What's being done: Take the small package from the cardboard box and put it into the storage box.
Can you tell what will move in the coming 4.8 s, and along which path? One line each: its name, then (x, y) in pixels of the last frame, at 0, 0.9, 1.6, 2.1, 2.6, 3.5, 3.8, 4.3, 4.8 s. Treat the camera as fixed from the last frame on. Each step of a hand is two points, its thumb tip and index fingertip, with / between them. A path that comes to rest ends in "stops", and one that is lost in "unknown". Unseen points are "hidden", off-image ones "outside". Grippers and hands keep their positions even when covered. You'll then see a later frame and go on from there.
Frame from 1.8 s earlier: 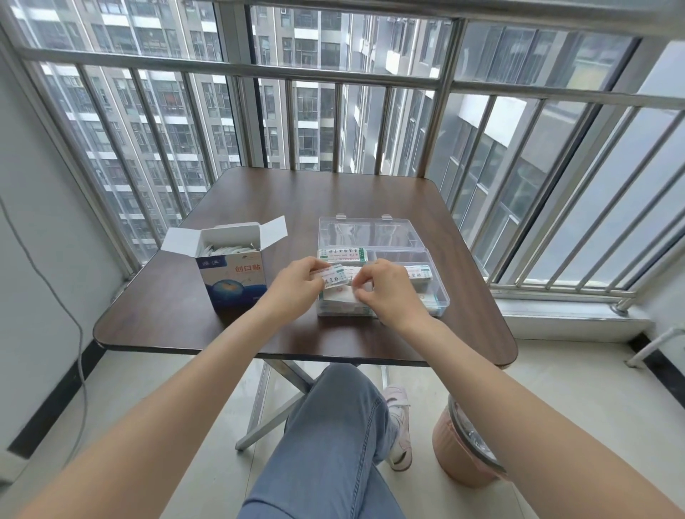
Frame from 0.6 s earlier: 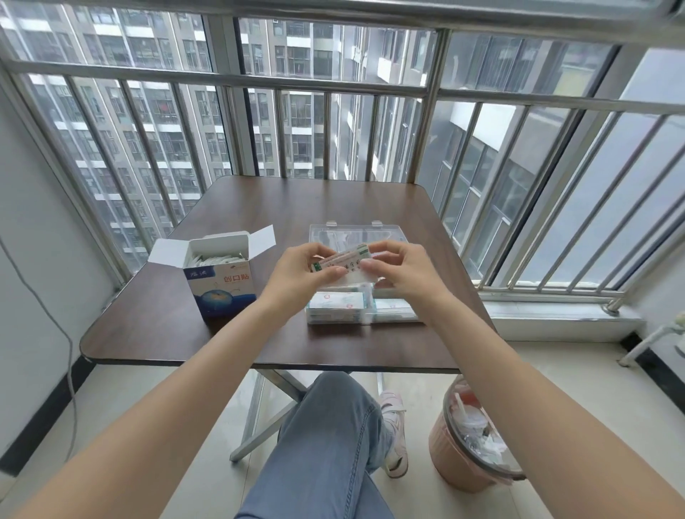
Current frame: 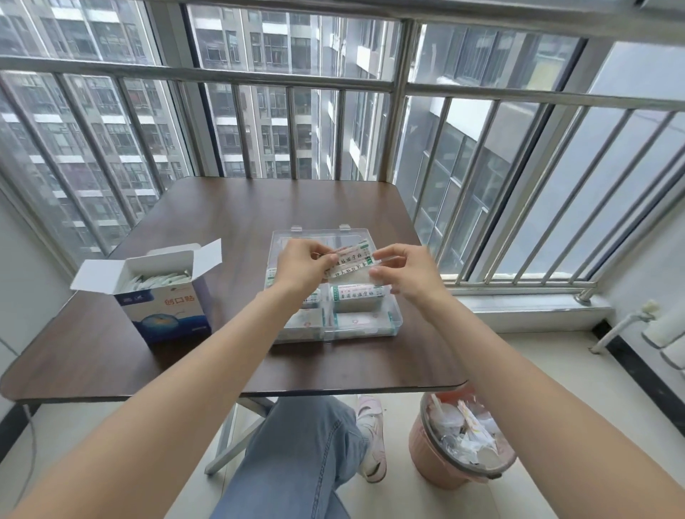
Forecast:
small stack of wrapped bandages: (349, 260) (336, 235) (332, 246) (338, 249) (357, 270) hidden hidden hidden hidden
left hand: (336, 254)/(336, 254) (326, 242)/(331, 244) (320, 249)/(321, 247) (325, 248)/(329, 246) (345, 268)/(348, 267) (331, 262)/(343, 265) (334, 260)/(346, 263) (332, 247)/(343, 248) (173, 283)/(173, 228)
right hand: (368, 271)/(370, 259) (371, 257)/(369, 252) (356, 263)/(362, 274) (372, 250)/(359, 261) (367, 263)/(365, 262) (379, 261)/(370, 259) (380, 261)/(371, 259) (373, 250)/(368, 259) (210, 256)/(209, 234)

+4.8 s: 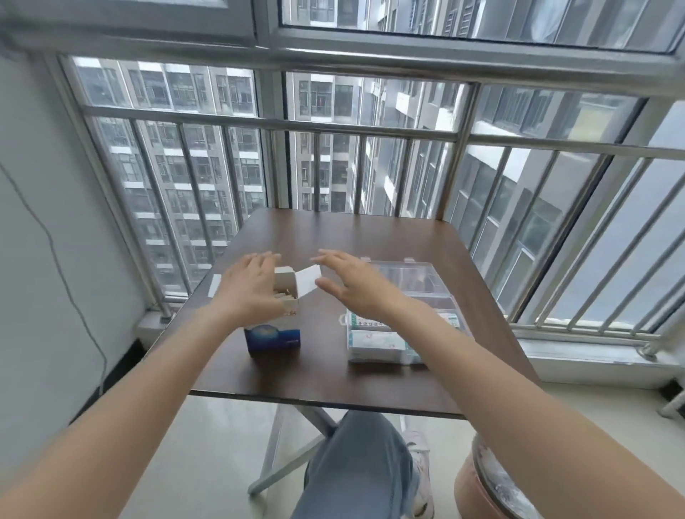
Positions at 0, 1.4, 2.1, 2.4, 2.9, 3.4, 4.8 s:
bunch of white and green wrapped bandages: hidden hidden (284, 287) (296, 265) (356, 277) (423, 267) (408, 249)
left hand: (277, 299)/(277, 252) (251, 347)/(265, 293) (250, 333)/(269, 276) (284, 328)/(271, 232) (356, 281)/(370, 284) (428, 280)/(427, 269) (417, 259)/(413, 251)
right hand: (316, 278)/(311, 259) (265, 329)/(270, 323) (293, 266)/(291, 262) (310, 248)/(310, 242) (369, 263)/(371, 255) (446, 272)/(445, 265) (442, 280)/(441, 269)

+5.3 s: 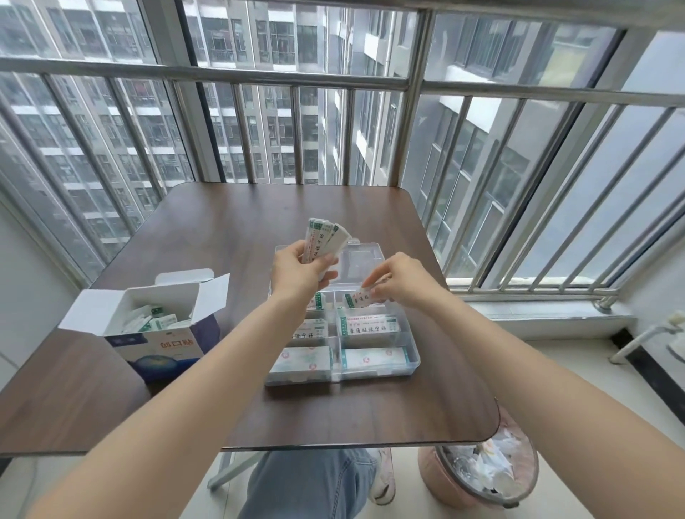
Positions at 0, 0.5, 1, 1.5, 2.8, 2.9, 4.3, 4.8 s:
bunch of white and green wrapped bandages: (323, 242) (322, 245) (325, 247) (335, 250) (313, 245) (315, 246) (319, 259) (310, 256)
single wrapped bandage: hidden hidden hidden (348, 265) (358, 311) (358, 311) hidden hidden
single wrapped bandage: hidden hidden hidden hidden hidden hidden (348, 277) (360, 302)
left hand: (331, 254)/(326, 243) (329, 260)/(325, 248) (333, 261)/(330, 251) (350, 267)/(347, 254) (318, 252)/(319, 247) (320, 253)/(321, 248) (330, 263)/(332, 264) (319, 257)/(322, 257)
right hand: (369, 293)/(364, 289) (367, 295)/(356, 297) (358, 301)/(351, 306) (353, 256)/(357, 251) (368, 300)/(359, 305) (367, 299)/(357, 305) (357, 269)/(366, 267) (369, 298)/(375, 288)

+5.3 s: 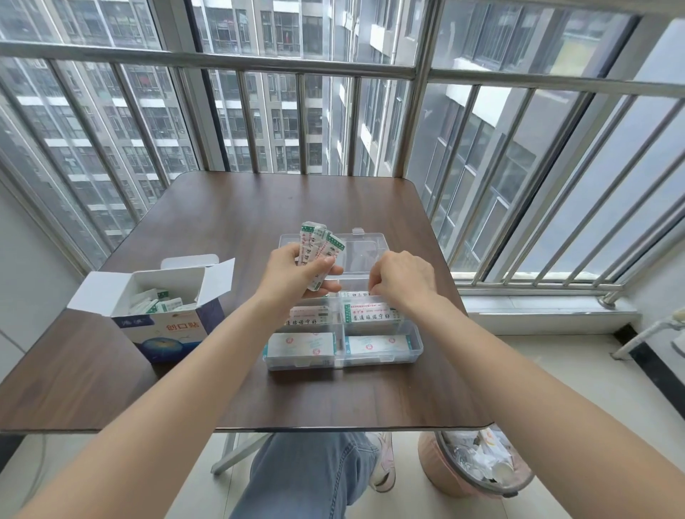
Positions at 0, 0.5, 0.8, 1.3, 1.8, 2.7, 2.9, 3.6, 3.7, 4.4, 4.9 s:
bunch of white and green wrapped bandages: (318, 247) (335, 252) (334, 255) (338, 249) (344, 248) (317, 235) (319, 237) (340, 248) (341, 249) (336, 249) (339, 254)
single wrapped bandage: hidden (339, 271) (340, 271) (352, 270) (362, 269) (372, 284) (362, 293) (368, 298) stops
left hand: (332, 257)/(331, 252) (331, 249)/(350, 261) (341, 257)/(348, 260) (347, 251)/(352, 256) (356, 258)/(357, 257) (328, 242)/(327, 241) (329, 243)/(328, 240) (333, 252)/(347, 269) (328, 259)/(352, 269) (349, 260)/(343, 249) (347, 258)/(346, 252)
right hand: (381, 281)/(370, 280) (347, 262)/(353, 260) (351, 258)/(362, 257) (359, 254)/(365, 246) (368, 252)/(379, 253) (383, 274)/(381, 273) (378, 284)/(370, 285) (368, 261)/(362, 260) (372, 243)/(366, 239) (354, 264)/(357, 247) (358, 262)/(359, 242)

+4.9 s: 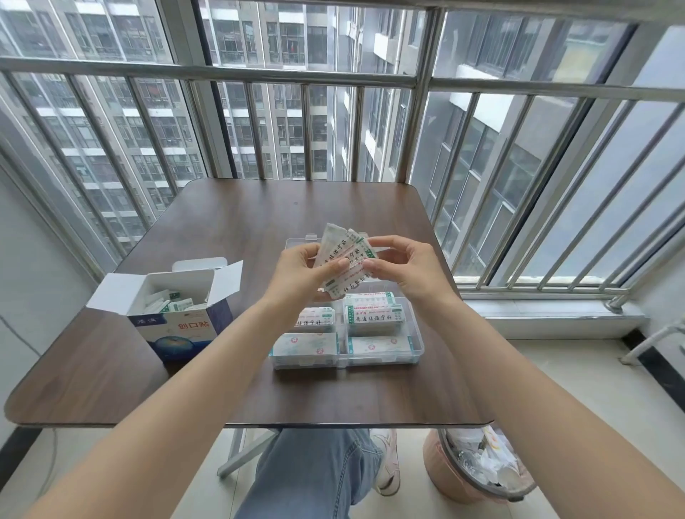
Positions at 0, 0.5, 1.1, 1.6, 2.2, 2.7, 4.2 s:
bunch of white and green wrapped bandages: (342, 256) (349, 255) (334, 248) (321, 244) (332, 243) (347, 246) (370, 296)
single wrapped bandage: hidden hidden (366, 262) (375, 277) (364, 294) (366, 294) hidden
left hand: (350, 260)/(349, 254) (348, 252)/(357, 254) (347, 267)/(347, 264) (329, 256)/(330, 255) (323, 243)/(338, 259) (338, 245)/(351, 249) (342, 282)/(349, 282)
right hand: (361, 264)/(362, 244) (367, 263)/(368, 246) (376, 263)/(378, 243) (387, 271)/(390, 267) (371, 291)/(380, 282) (378, 278)/(384, 280) (388, 285)/(389, 277)

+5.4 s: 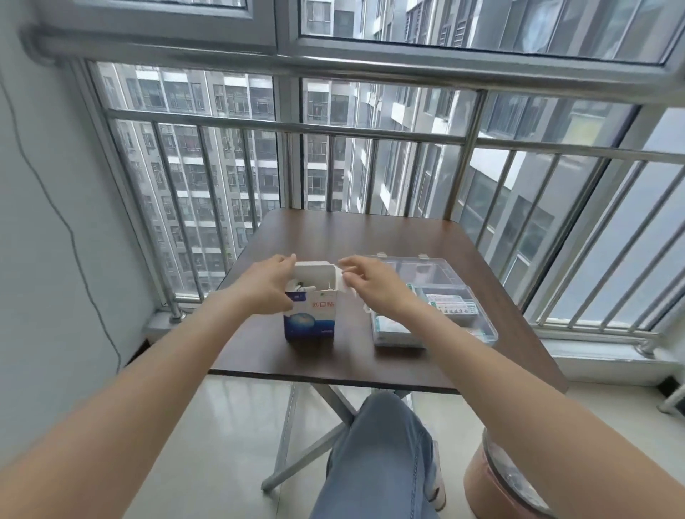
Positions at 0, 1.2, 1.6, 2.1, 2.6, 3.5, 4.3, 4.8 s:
bunch of white and green wrapped bandages: hidden hidden (308, 293) (348, 253) (400, 264) (431, 253) (416, 249) (419, 252)
single wrapped bandage: hidden hidden hidden hidden hidden (440, 276) (444, 292) (440, 299)
left hand: (291, 304)/(294, 251) (287, 334)/(300, 282) (292, 323)/(303, 272) (301, 284)/(302, 234) (397, 256)/(406, 266) (443, 269)/(440, 258) (418, 259)/(420, 255) (424, 263)/(422, 257)
right hand: (343, 272)/(338, 263) (303, 308)/(292, 305) (315, 281)/(317, 283) (364, 245)/(363, 249) (409, 251)/(408, 250) (452, 265)/(453, 251) (450, 285)/(456, 286) (439, 293)/(448, 289)

